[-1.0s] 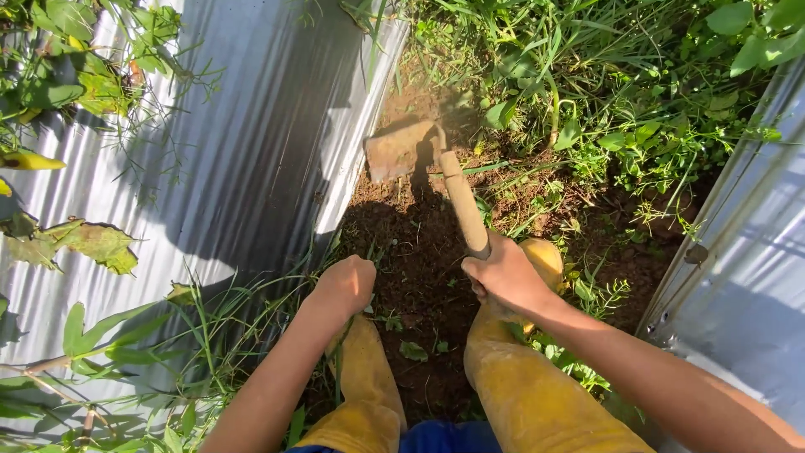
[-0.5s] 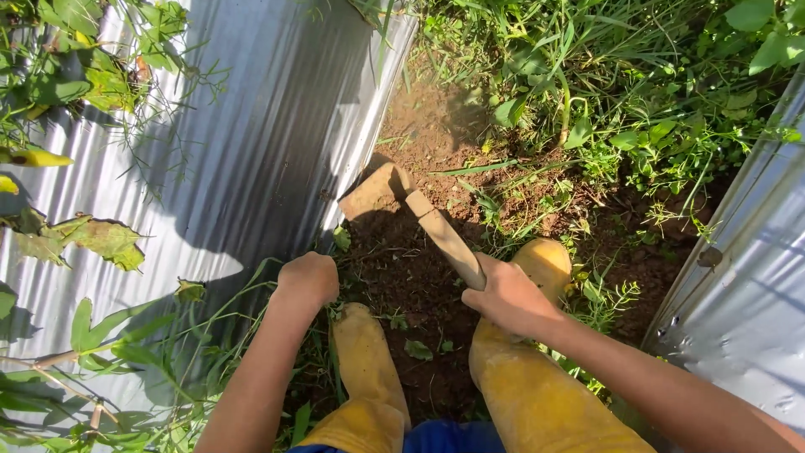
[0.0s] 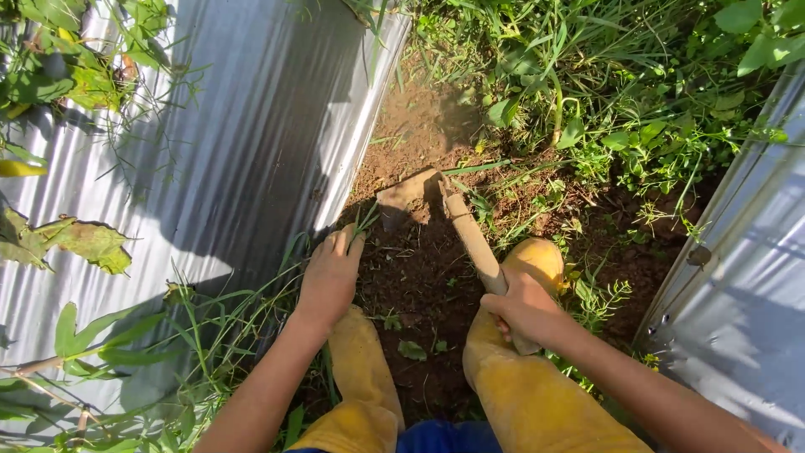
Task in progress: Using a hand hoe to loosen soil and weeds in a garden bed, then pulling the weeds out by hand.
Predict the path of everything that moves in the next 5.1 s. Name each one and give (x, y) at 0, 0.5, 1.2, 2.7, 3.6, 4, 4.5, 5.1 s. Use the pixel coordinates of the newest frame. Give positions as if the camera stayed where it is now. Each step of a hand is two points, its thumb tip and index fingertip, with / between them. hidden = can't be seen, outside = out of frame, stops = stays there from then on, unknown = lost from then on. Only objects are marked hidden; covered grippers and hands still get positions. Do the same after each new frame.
hand hoe with wooden handle: (458, 214) (495, 164) (449, 224) (451, 224) (451, 218) (428, 233) (426, 231) (442, 248)
left hand: (351, 273)/(359, 238) (317, 288)/(325, 286) (323, 276)/(322, 264) (332, 251)/(330, 261) (321, 273)/(323, 288) (315, 303)/(318, 319) (298, 397)/(295, 403) (327, 305)/(348, 286)
right hand: (482, 300)/(489, 309) (497, 264)/(499, 252) (480, 309)/(487, 320) (481, 302)/(483, 295) (484, 292)/(483, 284) (472, 296)/(480, 293) (466, 304)/(467, 280) (496, 310)/(498, 297)

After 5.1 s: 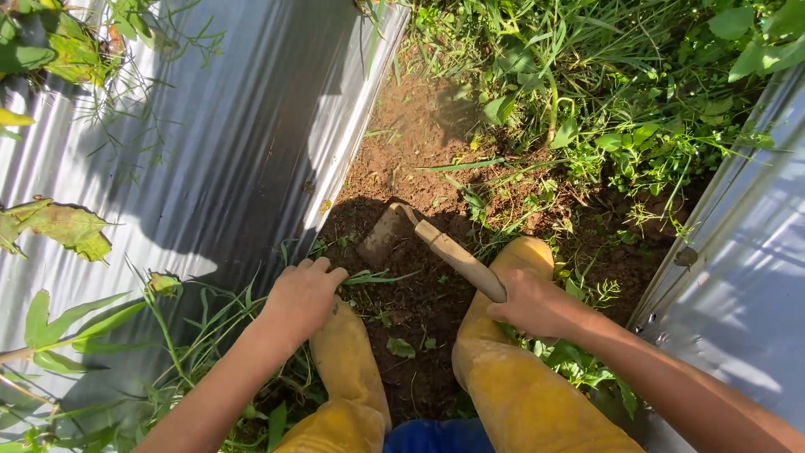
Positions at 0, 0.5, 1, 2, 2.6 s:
hand hoe with wooden handle: (436, 240) (513, 182) (544, 176) (539, 212) (551, 190)
left hand: (317, 297)/(339, 278) (270, 331)/(279, 339) (264, 397)/(270, 409) (344, 301)/(342, 289) (370, 316)/(367, 300)
right hand: (490, 303)/(491, 290) (540, 266)/(544, 259) (564, 258)/(574, 262) (580, 288)/(581, 281) (583, 273)/(587, 264)

